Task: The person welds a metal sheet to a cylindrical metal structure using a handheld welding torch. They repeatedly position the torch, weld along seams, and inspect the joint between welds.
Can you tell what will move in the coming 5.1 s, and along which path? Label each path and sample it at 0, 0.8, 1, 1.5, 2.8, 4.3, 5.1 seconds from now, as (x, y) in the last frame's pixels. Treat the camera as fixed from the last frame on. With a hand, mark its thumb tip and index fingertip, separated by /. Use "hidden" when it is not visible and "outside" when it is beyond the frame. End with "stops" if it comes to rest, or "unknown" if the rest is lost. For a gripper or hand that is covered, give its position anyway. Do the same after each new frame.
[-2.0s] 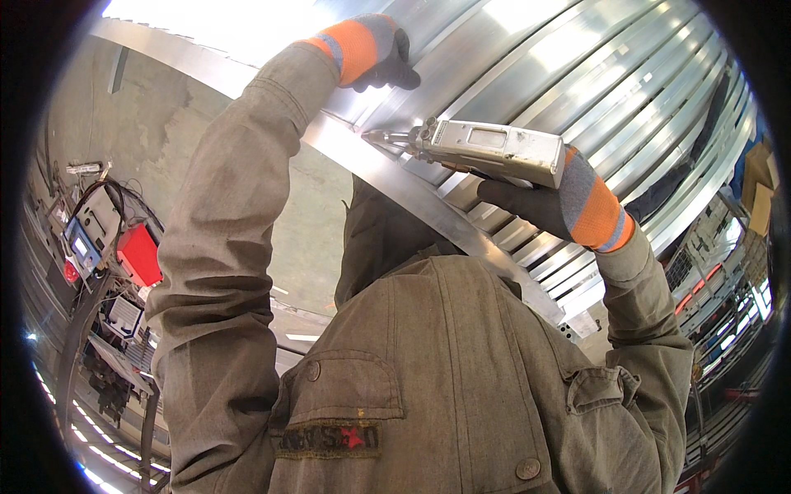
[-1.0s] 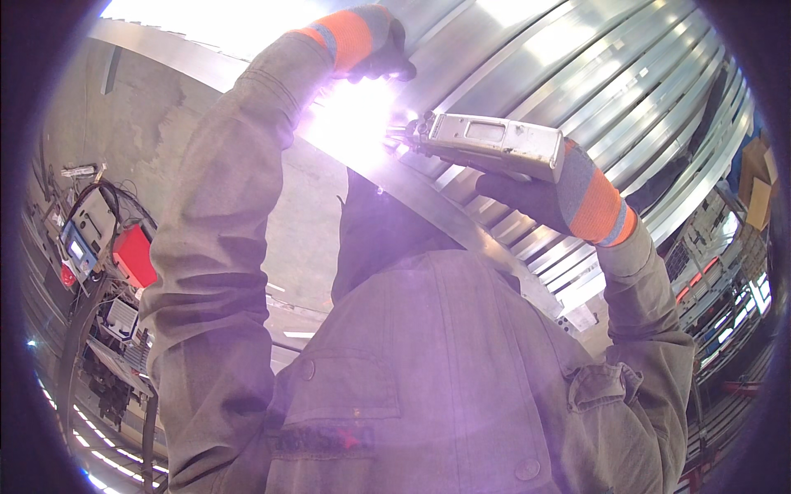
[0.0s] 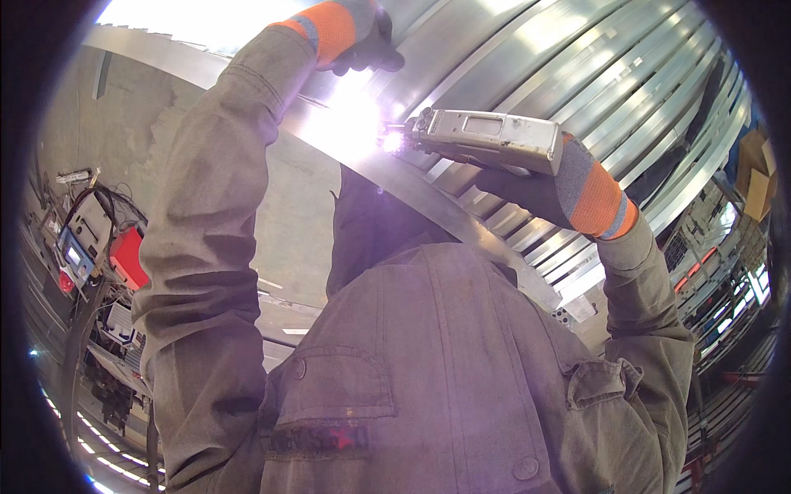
left hand: (409, 62)/(378, 58) (173, 82)/(182, 87) (188, 85)/(220, 75) stops

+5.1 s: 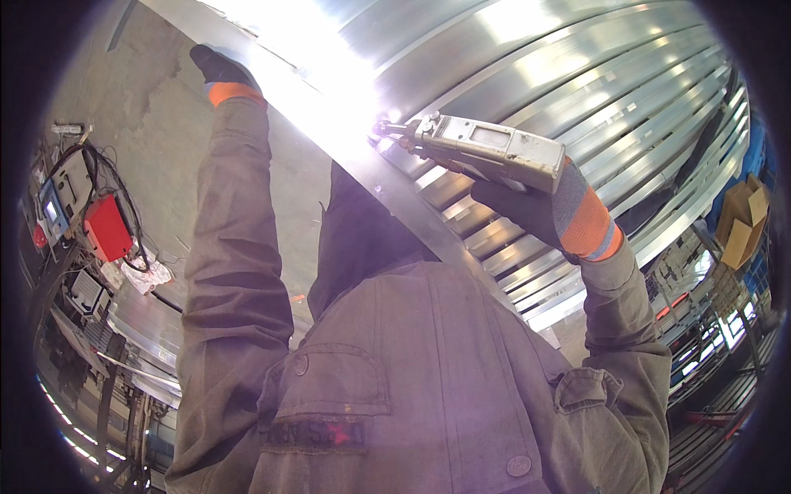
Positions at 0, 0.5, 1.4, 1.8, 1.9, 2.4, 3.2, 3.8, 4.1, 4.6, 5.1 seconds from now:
silver handheld welding torch: (482, 146) (484, 150) (478, 142) (513, 172) (539, 212) (533, 339) (545, 373) (519, 294) (540, 226) (514, 198) (491, 195)
right hand: (479, 193)/(470, 149) (482, 193)/(473, 155) (483, 190)/(478, 160) (510, 229)/(512, 176) (533, 265)/(542, 215) (512, 356)/(525, 339) (525, 382)/(544, 369) (504, 325)/(520, 295) (519, 264)/(522, 226) (504, 239)/(505, 202) (489, 236)/(484, 203)

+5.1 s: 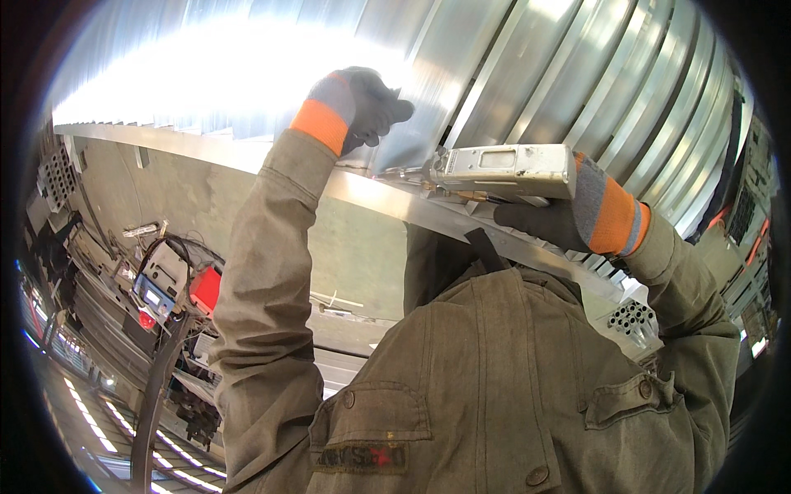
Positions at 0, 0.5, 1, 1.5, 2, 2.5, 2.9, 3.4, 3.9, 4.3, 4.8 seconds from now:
silver handheld welding torch: (497, 169) (495, 172) (493, 173) (493, 176) (498, 176) (501, 177) (502, 178) (503, 177) (498, 177) (569, 203) (574, 215)
left hand: (407, 116)/(386, 109) (412, 104)/(386, 113) (411, 106)/(389, 108) (403, 103)/(386, 116) (402, 103)/(386, 123) (408, 110)/(387, 112) (408, 112)/(388, 109) (412, 104)/(389, 113) (406, 104)/(383, 119) (448, 126)/(415, 138) (465, 138)/(437, 133)
right hand: (510, 216)/(494, 180) (507, 217)/(493, 184) (510, 219)/(497, 188) (526, 227)/(496, 183) (524, 221)/(498, 185) (539, 219)/(509, 187) (552, 209)/(520, 182) (534, 208)/(509, 186) (514, 227)/(512, 196) (569, 251)/(554, 207) (576, 260)/(566, 223)

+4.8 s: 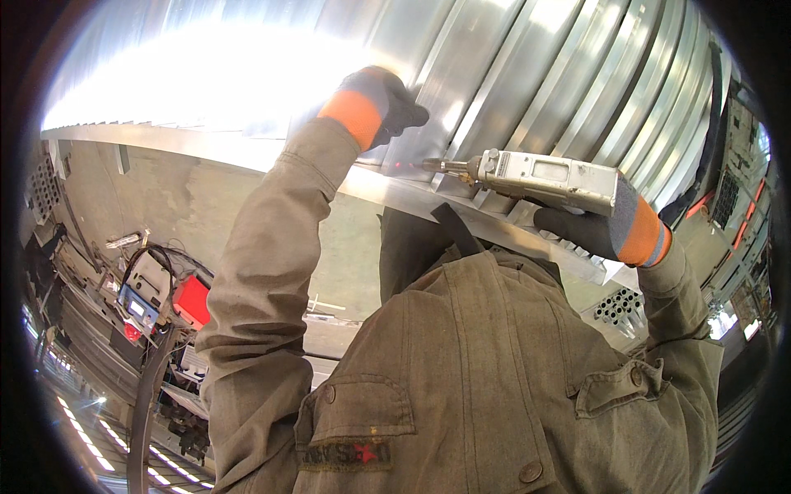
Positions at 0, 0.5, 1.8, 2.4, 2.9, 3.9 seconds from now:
silver handheld welding torch: (539, 178) (519, 177) stops
left hand: (428, 119)/(401, 116) (428, 117)/(399, 111) (418, 112)/(391, 118) (418, 116)/(390, 123) (419, 109)/(391, 119) (417, 112)/(387, 124)
right hand: (546, 223)/(531, 187) (526, 219)/(512, 186) (548, 189)/(519, 177) (534, 204)/(513, 178) (523, 216)/(508, 184) (524, 219)/(512, 187)

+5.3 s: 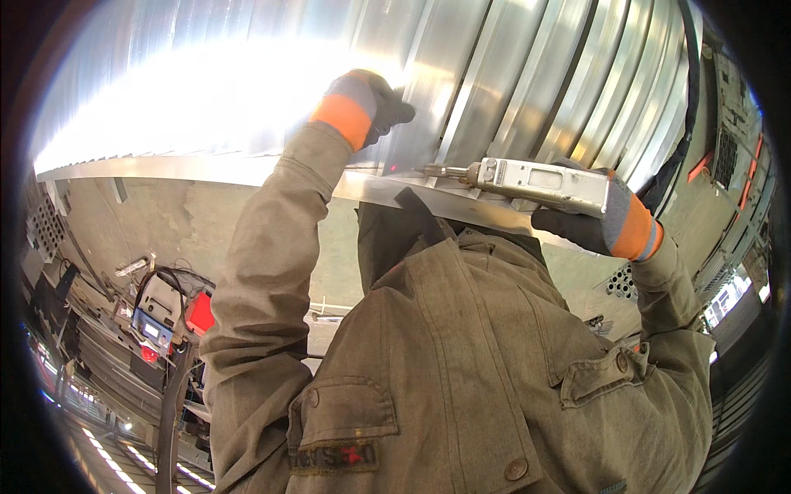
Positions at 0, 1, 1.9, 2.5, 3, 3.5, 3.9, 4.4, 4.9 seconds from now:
silver handheld welding torch: (534, 184) (498, 170) (497, 169) (501, 169) (505, 167) (503, 165) (512, 169) (583, 225) (573, 204)
left hand: (412, 109)/(386, 121) (410, 110)/(389, 117) (403, 112)/(378, 122) (408, 111)/(384, 113) (403, 108)/(385, 124) (401, 104)/(381, 119) (407, 94)/(389, 110) (459, 114)/(429, 126) (453, 112)/(423, 119)
right hand: (542, 223)/(532, 190) (513, 208)/(499, 179) (513, 206)/(499, 176) (518, 207)/(504, 180) (523, 207)/(512, 178) (512, 206)/(515, 174) (525, 215)/(533, 180) (577, 261)/(579, 222) (575, 239)/(570, 210)

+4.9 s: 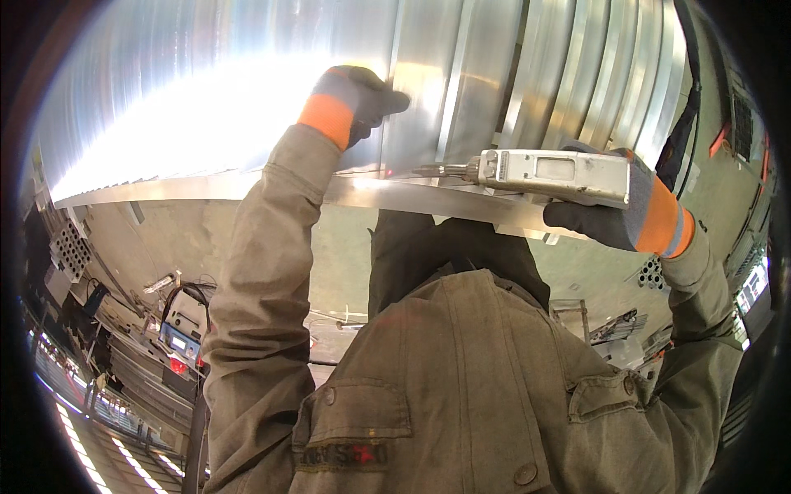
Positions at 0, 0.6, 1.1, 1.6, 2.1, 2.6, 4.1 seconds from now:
silver handheld welding torch: (546, 174) (525, 103) (515, 88) (524, 94) stops
left hand: (406, 96)/(378, 110) (383, 103)/(362, 105) (401, 119)/(369, 113) (420, 106)/(393, 92) (415, 112)/(410, 97) (365, 118)/(346, 110) (409, 125)/(384, 133)
right hand: (558, 220)/(549, 185) (548, 139)/(552, 93) (539, 131)/(547, 92) (427, 95)/(407, 77) (412, 90)/(407, 80) (673, 190)/(671, 191) (440, 61)/(432, 103)

